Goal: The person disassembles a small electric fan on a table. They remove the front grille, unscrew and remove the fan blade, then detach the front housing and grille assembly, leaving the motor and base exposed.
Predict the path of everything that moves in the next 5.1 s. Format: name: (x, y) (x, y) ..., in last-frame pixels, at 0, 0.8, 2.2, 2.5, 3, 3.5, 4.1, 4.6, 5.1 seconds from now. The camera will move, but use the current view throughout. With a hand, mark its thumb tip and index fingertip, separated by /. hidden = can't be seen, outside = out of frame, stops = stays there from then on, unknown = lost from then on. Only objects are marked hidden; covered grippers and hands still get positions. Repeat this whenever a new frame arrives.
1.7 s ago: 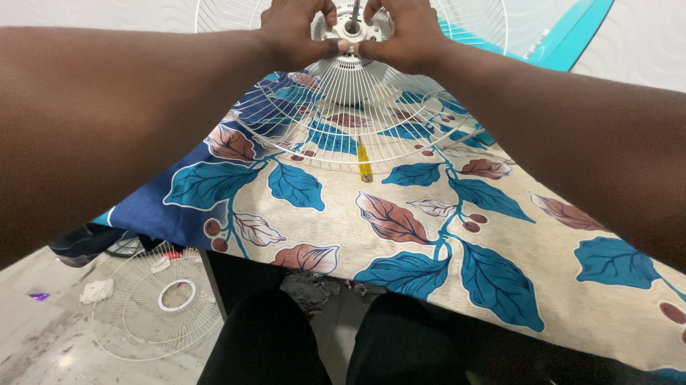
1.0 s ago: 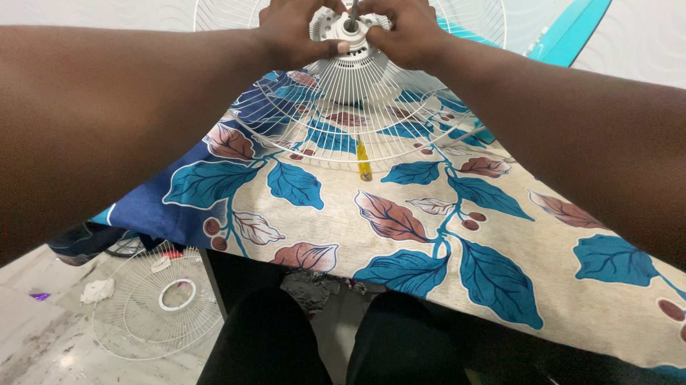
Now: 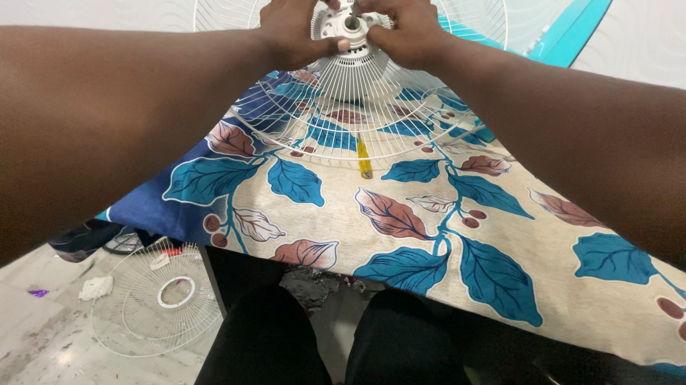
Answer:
left hand: (346, 51)/(331, 17) (346, 55)/(332, 18) (349, 57)/(327, 32) (349, 56)/(338, 11) (349, 57)/(329, 29) (348, 56)/(335, 15) (349, 56)/(339, 11) (347, 57)/(328, 27) (347, 58)/(329, 27)
right hand: (371, 37)/(361, 13) (370, 31)/(371, 15) (371, 49)/(371, 20) (372, 41)/(366, 16) (369, 52)/(369, 17) (373, 35)/(365, 15) (372, 46)/(366, 18) (374, 47)/(371, 16) (375, 39)/(368, 12)

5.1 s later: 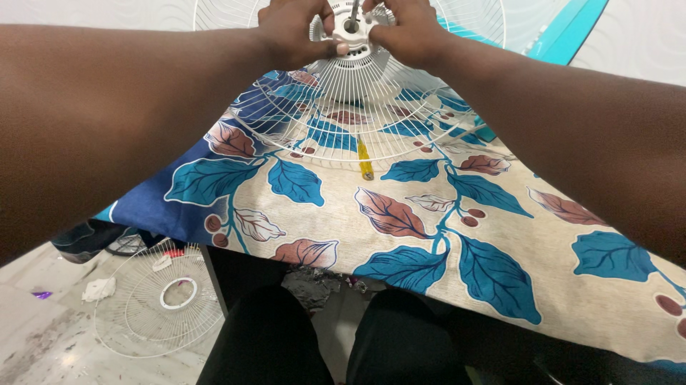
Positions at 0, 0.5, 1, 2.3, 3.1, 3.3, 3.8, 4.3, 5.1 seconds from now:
left hand: (346, 58)/(327, 27) (346, 58)/(333, 14) (346, 59)/(327, 9) (346, 59)/(336, 11) (347, 59)/(337, 8) (347, 60)/(339, 10) (346, 59)/(338, 13) (346, 54)/(336, 18) (344, 50)/(333, 17)
right hand: (373, 39)/(366, 13) (376, 32)/(368, 12) (367, 45)/(368, 9) (367, 44)/(373, 8) (372, 42)/(368, 10) (376, 34)/(368, 8) (364, 54)/(368, 18) (364, 48)/(365, 20) (366, 46)/(367, 19)

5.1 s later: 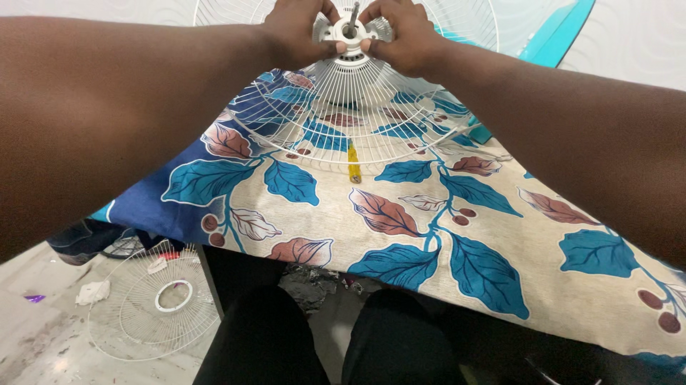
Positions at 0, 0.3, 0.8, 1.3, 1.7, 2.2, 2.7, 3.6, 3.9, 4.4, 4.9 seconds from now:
left hand: (343, 55)/(333, 22) (342, 51)/(333, 24) (343, 64)/(342, 11) (345, 49)/(333, 24) (341, 42)/(329, 35) (345, 55)/(339, 19) (344, 62)/(335, 24) (345, 60)/(330, 33) (344, 63)/(336, 22) (344, 58)/(329, 38) (344, 58)/(332, 33)
right hand: (365, 51)/(365, 25) (362, 55)/(369, 29) (367, 48)/(372, 32) (356, 57)/(371, 24) (360, 52)/(369, 22) (367, 40)/(370, 22) (365, 57)/(371, 23) (371, 35)/(369, 23) (368, 52)/(368, 28) (371, 49)/(370, 20) (375, 54)/(370, 24)

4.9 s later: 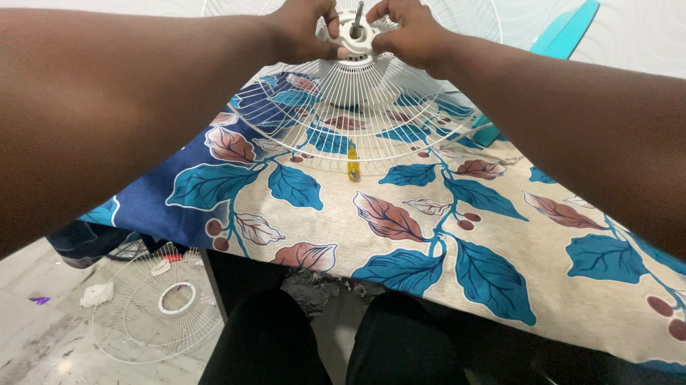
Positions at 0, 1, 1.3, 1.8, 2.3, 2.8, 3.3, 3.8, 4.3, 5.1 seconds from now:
white plastic lock nut: (356, 35) (358, 37) (357, 39) (364, 30) (364, 37) (365, 57) (384, 57) (449, 63) (529, 77) (678, 142)
left hand: (345, 58)/(332, 33) (345, 48)/(339, 28) (342, 34)/(333, 32) (346, 21)/(347, 31) (348, 22)/(344, 29) (353, 42)/(344, 44) (377, 35)/(370, 38) (446, 40)/(443, 42) (524, 55)/(511, 55) (656, 144)/(637, 126)
right hand: (375, 54)/(370, 23) (367, 45)/(371, 27) (364, 69)/(371, 28) (360, 66)/(375, 23) (359, 67)/(374, 26) (365, 88)/(377, 48) (390, 70)/(392, 50) (464, 57)/(458, 48) (551, 69)/(544, 61) outside

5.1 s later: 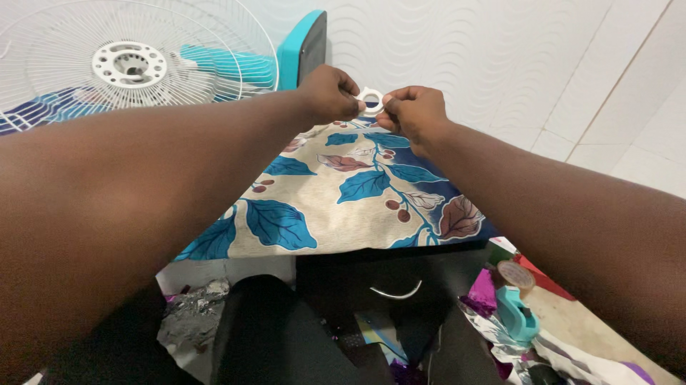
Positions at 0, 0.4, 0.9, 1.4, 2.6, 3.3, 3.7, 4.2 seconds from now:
white plastic lock nut: (371, 102) (399, 113) (416, 119) (430, 122) (426, 137) stops
white wire fan grille with perforated hub: (130, 65) (130, 65) (130, 65) (130, 65) (130, 65) (130, 65) (130, 82) (133, 81)
left hand: (364, 106)/(355, 97) (391, 129)/(386, 112) (409, 127)/(402, 118) (414, 127)/(418, 121) (285, 68)/(291, 59) (73, 76)/(79, 71) outside outside
right hand: (386, 97)/(385, 102) (414, 110)/(412, 113) (430, 114)/(429, 117) (439, 121)/(440, 128) (313, 80)/(314, 98) (248, 96)/(255, 114) (249, 104)/(243, 114) (250, 102)/(240, 113)

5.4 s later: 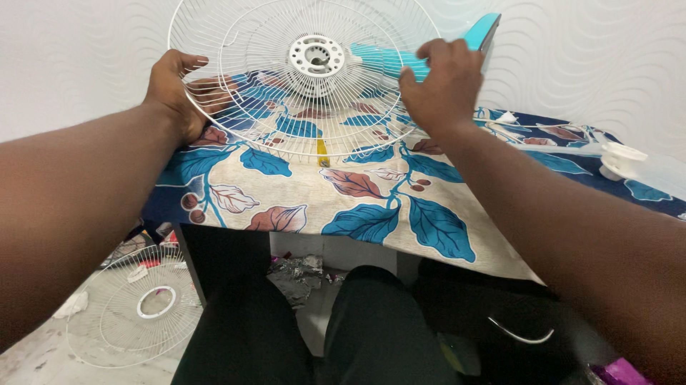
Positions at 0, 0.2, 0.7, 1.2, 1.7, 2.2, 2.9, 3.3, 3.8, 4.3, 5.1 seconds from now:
white wire fan grille with perforated hub: (317, 56) (316, 58) (315, 55) (313, 57) (314, 66) (314, 68) (315, 67) (316, 71) (314, 71) (324, 46) (311, 46)
left hand: (192, 60)/(205, 66) (192, 60)/(204, 65) (189, 59)/(200, 60) (184, 54)/(202, 58) (173, 43)/(206, 63) (172, 47)/(205, 65) (174, 47)/(208, 64) (192, 78)/(183, 48) (206, 77)/(199, 53) (188, 25)/(158, 8) (103, 58)/(89, 60)
right hand: (406, 73)/(423, 56) (341, 79)/(349, 59) (318, 58)/(322, 51) (323, 67)/(323, 56) (319, 66)/(323, 59) (349, 64)/(353, 59) (433, 65)/(433, 65) (426, 82)/(422, 74) (398, 101)/(405, 92) (421, 63)/(422, 61) (387, 79)/(393, 73)

